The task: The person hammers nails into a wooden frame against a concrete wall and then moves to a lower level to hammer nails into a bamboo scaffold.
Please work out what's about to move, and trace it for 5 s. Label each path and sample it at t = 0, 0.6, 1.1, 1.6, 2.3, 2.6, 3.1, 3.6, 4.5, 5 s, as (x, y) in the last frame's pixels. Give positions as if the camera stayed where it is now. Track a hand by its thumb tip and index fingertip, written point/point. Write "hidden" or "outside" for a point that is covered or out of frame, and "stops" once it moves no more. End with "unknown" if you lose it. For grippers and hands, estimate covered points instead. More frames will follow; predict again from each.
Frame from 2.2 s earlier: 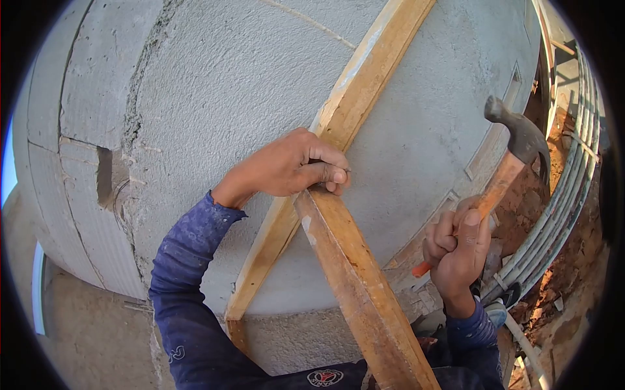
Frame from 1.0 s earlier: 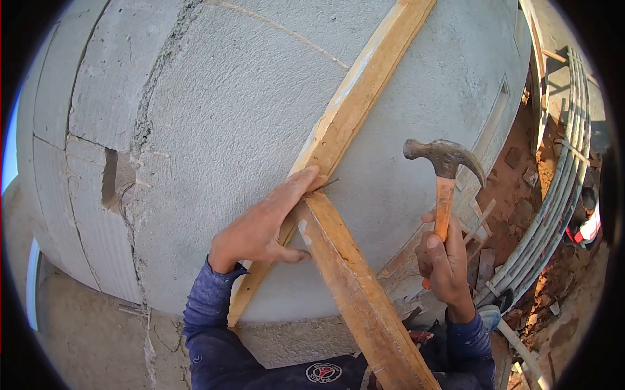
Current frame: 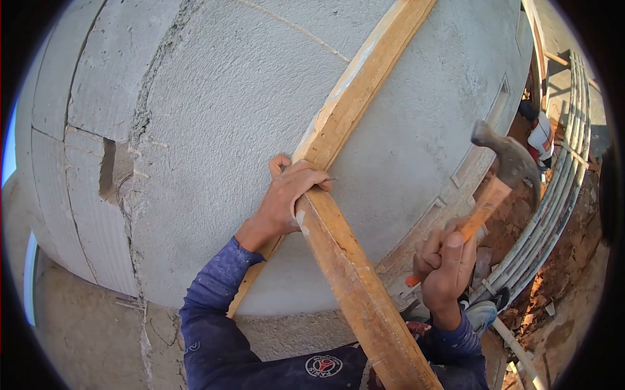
claw hammer with orange handle: (489, 200) (383, 212) (513, 214) (374, 217) (520, 232) (476, 199) (503, 261) (388, 206) (508, 255) (361, 216)
left hand: (325, 212)/(327, 181) (328, 208)/(327, 181) (325, 211)/(325, 187) (327, 211)/(326, 183) (315, 196)/(301, 184) (317, 204)/(302, 182) (308, 197)/(292, 180) (307, 200)/(291, 184) (313, 200)/(290, 183) (313, 198)/(290, 180)
right hand: (451, 236)/(440, 245) (384, 237)/(387, 243) (443, 236)/(428, 239) (378, 239)/(385, 246) (444, 238)/(428, 243) (436, 234)/(422, 238) (448, 246)/(436, 250) (401, 230)/(399, 231) (438, 235)/(425, 233) (419, 242)/(412, 241)

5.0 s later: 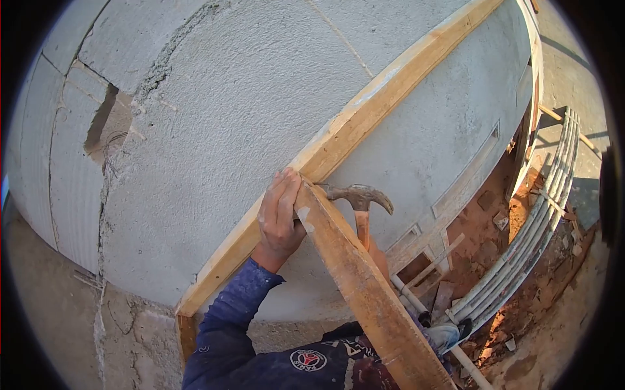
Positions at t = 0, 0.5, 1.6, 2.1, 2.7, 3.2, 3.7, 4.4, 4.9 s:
claw hammer with orange handle: (362, 222) (489, 206) (502, 204) (491, 260) (464, 192) (523, 247) (356, 209) (499, 249) (358, 211)
right hand: (416, 252)/(407, 252) (441, 231)/(427, 240) (455, 226)/(444, 239) (458, 235)/(445, 233) (429, 226)/(420, 235) (488, 224)/(469, 238) (441, 235)/(426, 242) (459, 217)/(448, 225) (372, 231)/(376, 237)

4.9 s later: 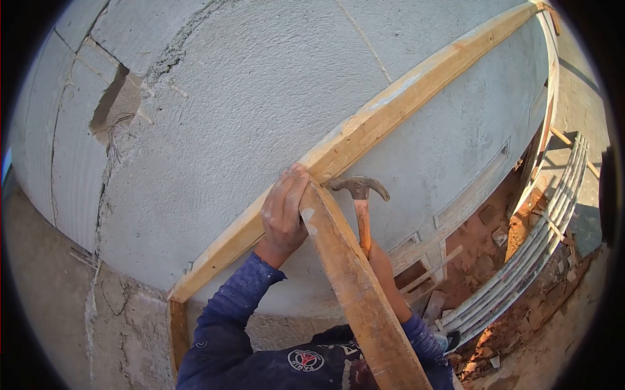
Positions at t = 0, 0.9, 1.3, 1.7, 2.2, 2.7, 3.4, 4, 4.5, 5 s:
claw hammer with orange handle: (362, 216) (453, 202) (462, 195) (413, 215) (404, 220) (361, 277) (327, 242) (304, 315) (330, 241) (311, 321)
left hand: (313, 195)/(306, 174) (313, 194)/(306, 174) (313, 195)/(305, 174) (314, 195)/(305, 174) (294, 243)/(281, 225) (263, 250)/(245, 238) (249, 238)/(233, 222) stops
right hand: (375, 239)/(377, 244) (404, 231)/(401, 239) (417, 226)/(412, 235) (364, 234)/(366, 240) (388, 273)/(387, 272) (350, 300)/(358, 295) (319, 281)/(334, 274) (313, 278)/(329, 273) (325, 258)/(344, 261) (316, 274)/(333, 269)

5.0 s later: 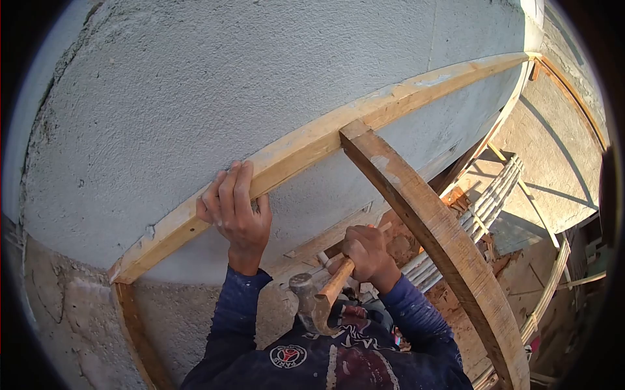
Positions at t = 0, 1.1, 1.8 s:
claw hammer with orange handle: (333, 286) hidden (428, 271)
left hand: (255, 188)/(249, 165) (294, 196)/(281, 166) (503, 268)/(474, 259)
right hand: (336, 232)/(354, 226) (398, 278)/(399, 273) (420, 289)/(418, 295)

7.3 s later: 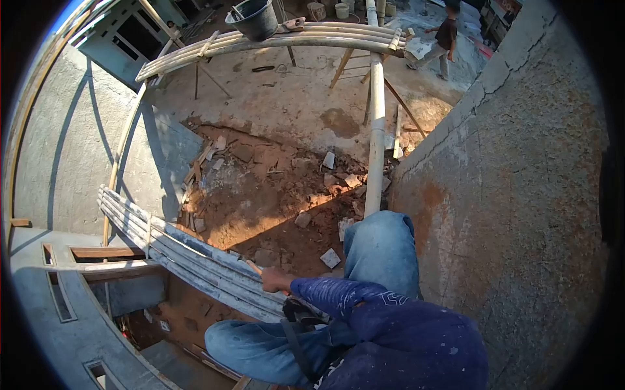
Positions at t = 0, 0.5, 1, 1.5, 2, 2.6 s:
claw hammer with orange handle: hidden (236, 214) (268, 258) (272, 264) (275, 263) (229, 211)

